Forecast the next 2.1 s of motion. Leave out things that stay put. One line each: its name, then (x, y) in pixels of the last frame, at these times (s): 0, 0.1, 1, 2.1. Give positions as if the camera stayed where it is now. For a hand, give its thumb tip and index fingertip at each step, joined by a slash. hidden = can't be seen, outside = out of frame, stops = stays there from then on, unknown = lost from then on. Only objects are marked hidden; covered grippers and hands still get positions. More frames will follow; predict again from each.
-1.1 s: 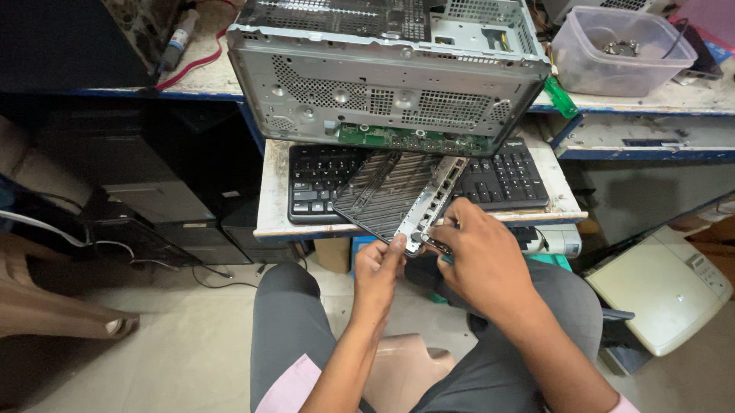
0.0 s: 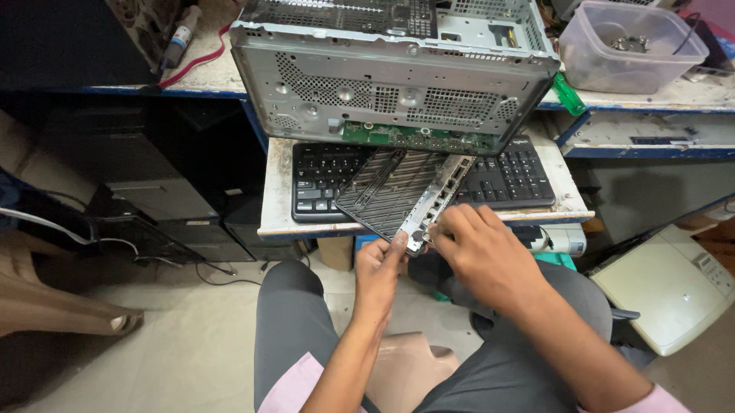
right hand: (448, 255)/(438, 238) (449, 258)/(438, 238) (438, 248)/(430, 222) (438, 248)/(428, 223)

